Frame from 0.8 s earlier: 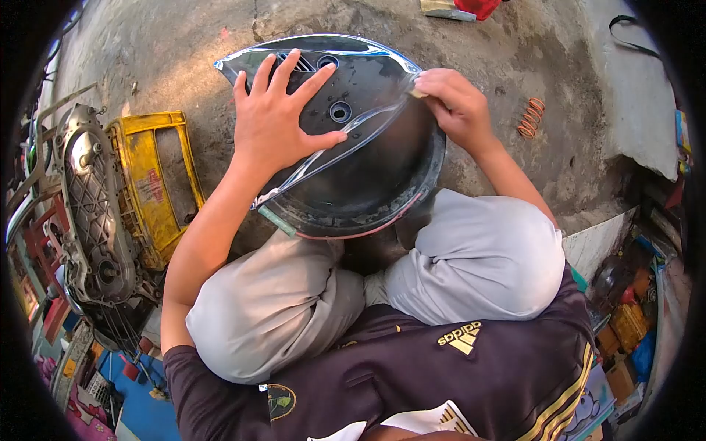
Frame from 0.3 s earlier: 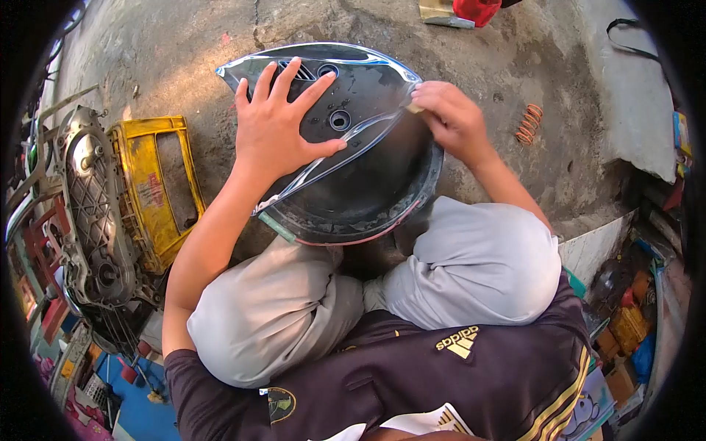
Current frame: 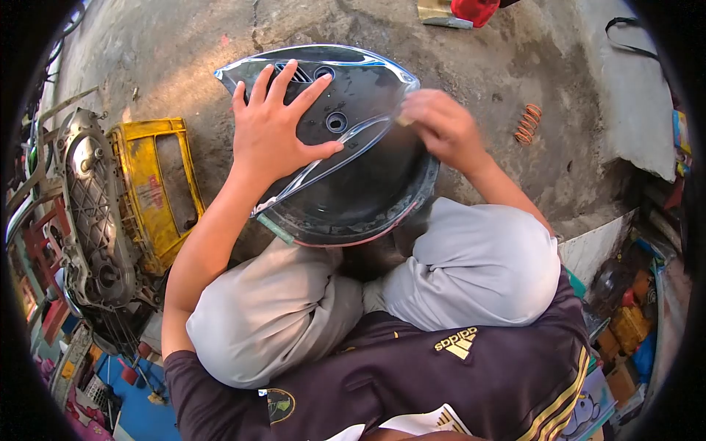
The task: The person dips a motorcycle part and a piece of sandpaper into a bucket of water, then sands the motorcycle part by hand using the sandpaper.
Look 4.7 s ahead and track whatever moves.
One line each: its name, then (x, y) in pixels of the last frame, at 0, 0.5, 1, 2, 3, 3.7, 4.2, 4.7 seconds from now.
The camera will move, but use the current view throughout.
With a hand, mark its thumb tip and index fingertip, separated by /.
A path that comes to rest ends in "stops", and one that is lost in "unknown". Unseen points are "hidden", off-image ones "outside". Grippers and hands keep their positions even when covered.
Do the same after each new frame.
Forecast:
folded piece of sandpaper: (404, 119) (400, 125) (399, 125) (396, 128) (403, 108) (416, 97) (417, 95) (490, 85)
right hand: (419, 115)/(414, 105) (407, 127)/(402, 119) (407, 128)/(401, 119) (407, 129)/(399, 121) (415, 109)/(416, 98) (422, 105)/(418, 93) (421, 103)/(422, 92) (493, 80)/(491, 74)

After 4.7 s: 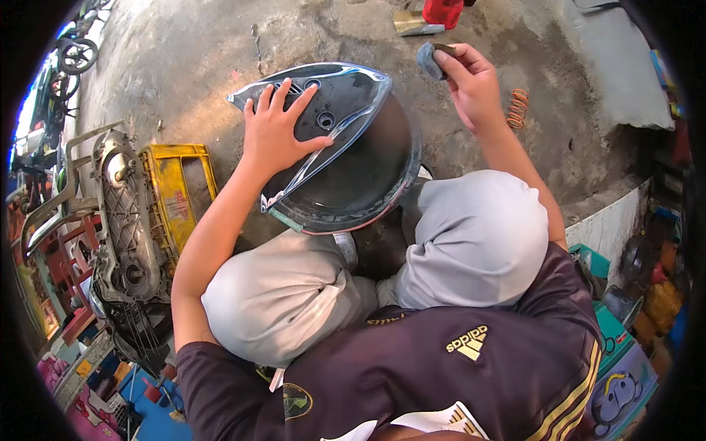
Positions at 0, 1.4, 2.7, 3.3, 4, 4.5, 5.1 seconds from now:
black and chrome motorcycle cover: (314, 115) (296, 142) (300, 135) (308, 131) stops
folded piece of sandpaper: (435, 60) (359, 174) (377, 95) (378, 44) (378, 36) (363, 36) (388, 20)
left hand: (326, 140)/(316, 86) (290, 168)/(293, 119) (302, 163)/(304, 119) (364, 188)/(374, 146) (379, 172)/(374, 159) (403, 168)/(392, 174) (374, 88)/(377, 83)
right hand: (436, 55)/(434, 51) (364, 173)/(358, 168) (384, 104)/(394, 91) (377, 49)/(388, 44) (375, 40)/(392, 38) (365, 41)/(380, 36) (382, 1)/(395, 4)

